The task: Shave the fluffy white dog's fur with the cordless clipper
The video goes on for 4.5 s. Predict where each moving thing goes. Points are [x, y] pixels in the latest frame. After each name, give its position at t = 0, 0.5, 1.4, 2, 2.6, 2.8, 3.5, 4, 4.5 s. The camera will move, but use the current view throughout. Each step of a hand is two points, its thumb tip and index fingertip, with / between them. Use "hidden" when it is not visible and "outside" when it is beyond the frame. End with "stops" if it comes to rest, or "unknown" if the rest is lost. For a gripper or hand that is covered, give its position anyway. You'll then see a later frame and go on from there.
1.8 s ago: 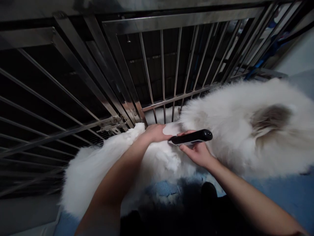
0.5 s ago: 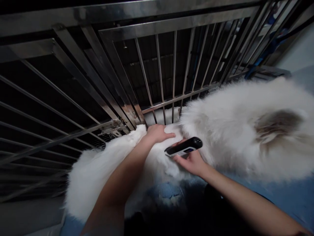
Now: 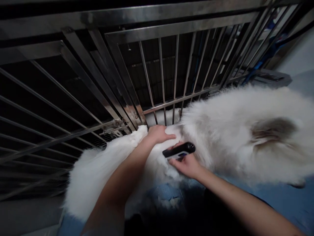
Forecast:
black and white cordless clipper: [179, 151] [181, 147] [167, 142] [172, 145] [168, 144] [172, 139] [173, 148] [172, 160] [177, 161]
left hand: [177, 137]/[166, 132] [164, 138]/[163, 132] [161, 139]/[158, 135] [162, 138]/[158, 133] [163, 139]/[159, 132] [163, 138]/[159, 132] [164, 136]/[160, 132] [166, 147]/[165, 130] [169, 144]/[167, 132]
right hand: [171, 159]/[173, 151] [168, 152]/[173, 143] [159, 146]/[162, 138] [161, 146]/[168, 140] [160, 150]/[163, 141] [160, 148]/[162, 139] [161, 159]/[160, 149] [166, 168]/[163, 155] [169, 169]/[166, 157]

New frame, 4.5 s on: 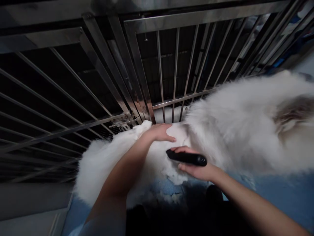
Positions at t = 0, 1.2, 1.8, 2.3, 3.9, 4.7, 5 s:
black and white cordless clipper: [186, 157] [188, 157] [192, 155] [199, 140] [191, 169] [195, 160] [192, 157]
left hand: [177, 141]/[174, 129] [178, 138]/[172, 125] [179, 136]/[172, 125] [176, 157]/[176, 135] [175, 144]/[175, 131] [163, 163]/[156, 137] [158, 166]/[154, 138]
right hand: [177, 165]/[174, 152] [182, 166]/[179, 156] [181, 165]/[180, 155] [188, 147]/[193, 138] [179, 166]/[184, 158] [181, 167]/[180, 155] [177, 160]/[176, 152]

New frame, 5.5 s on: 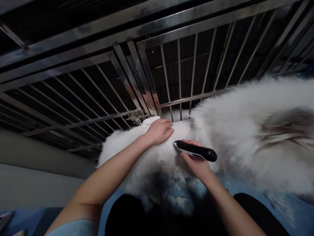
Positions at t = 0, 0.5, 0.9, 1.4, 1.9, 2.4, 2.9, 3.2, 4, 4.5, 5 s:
black and white cordless clipper: [194, 151] [190, 148] [194, 146] [199, 145] [190, 150] [200, 148] [195, 150] [199, 151] [192, 160] [196, 163] [197, 159]
left hand: [173, 129]/[173, 126] [185, 139]/[182, 125] [189, 137]/[180, 125] [191, 136]/[181, 124] [191, 135]/[182, 123] [191, 134]/[181, 124] [192, 135]/[182, 124] [192, 134]/[183, 125] stops
right hand: [181, 151]/[185, 143] [180, 149]/[182, 141] [182, 149]/[184, 142] [185, 146]/[188, 139] [180, 153]/[182, 145] [186, 151]/[189, 143] [186, 155]/[187, 146] [187, 154]/[190, 145] [184, 162]/[184, 153] [185, 165]/[184, 155] [185, 161]/[187, 152]

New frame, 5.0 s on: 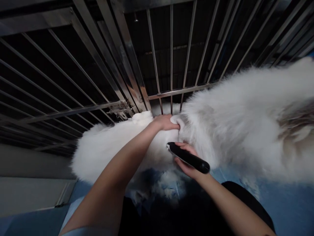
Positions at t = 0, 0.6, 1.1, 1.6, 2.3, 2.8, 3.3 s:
black and white cordless clipper: [187, 157] [177, 160] [178, 153] [189, 155] [182, 157] [179, 154] [205, 136]
left hand: [181, 128]/[172, 120] [179, 131]/[172, 120] [173, 137]/[173, 121] [176, 132]/[174, 122] [175, 133]/[174, 123] [174, 133]/[173, 120] [180, 158]/[175, 145]
right hand: [174, 160]/[176, 150] [168, 161]/[170, 150] [167, 157]/[170, 147] [171, 154]/[175, 145] [166, 158]/[171, 148] [166, 157]/[169, 147] [194, 135]/[196, 131]

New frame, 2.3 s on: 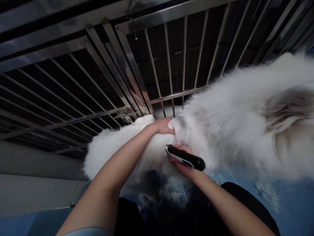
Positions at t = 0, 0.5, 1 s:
black and white cordless clipper: [184, 157] [182, 155] [206, 136]
left hand: [177, 134]/[177, 124] [176, 134]/[176, 121] [183, 159]/[178, 146]
right hand: [169, 158]/[173, 148] [169, 157]/[171, 147] [195, 135]/[197, 131]

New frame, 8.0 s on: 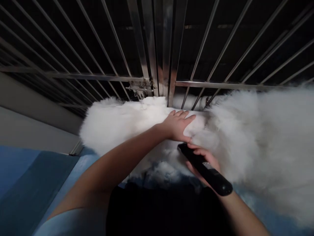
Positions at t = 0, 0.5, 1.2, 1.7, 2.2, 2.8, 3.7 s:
black and white cordless clipper: [203, 168] [196, 171] [186, 172] [197, 179] [182, 169] [182, 182] [160, 172]
left hand: [191, 140]/[195, 115] [187, 139]/[195, 115] [189, 136]/[194, 114] [194, 135]/[194, 114] [193, 135]/[194, 113] [192, 134]/[193, 114] [188, 137]/[188, 120]
right hand: [187, 162]/[193, 153] [177, 161]/[187, 154] [173, 164]/[179, 157] [177, 165]/[186, 159] [170, 163]/[179, 157] [164, 167]/[173, 161] [156, 163]/[161, 159]

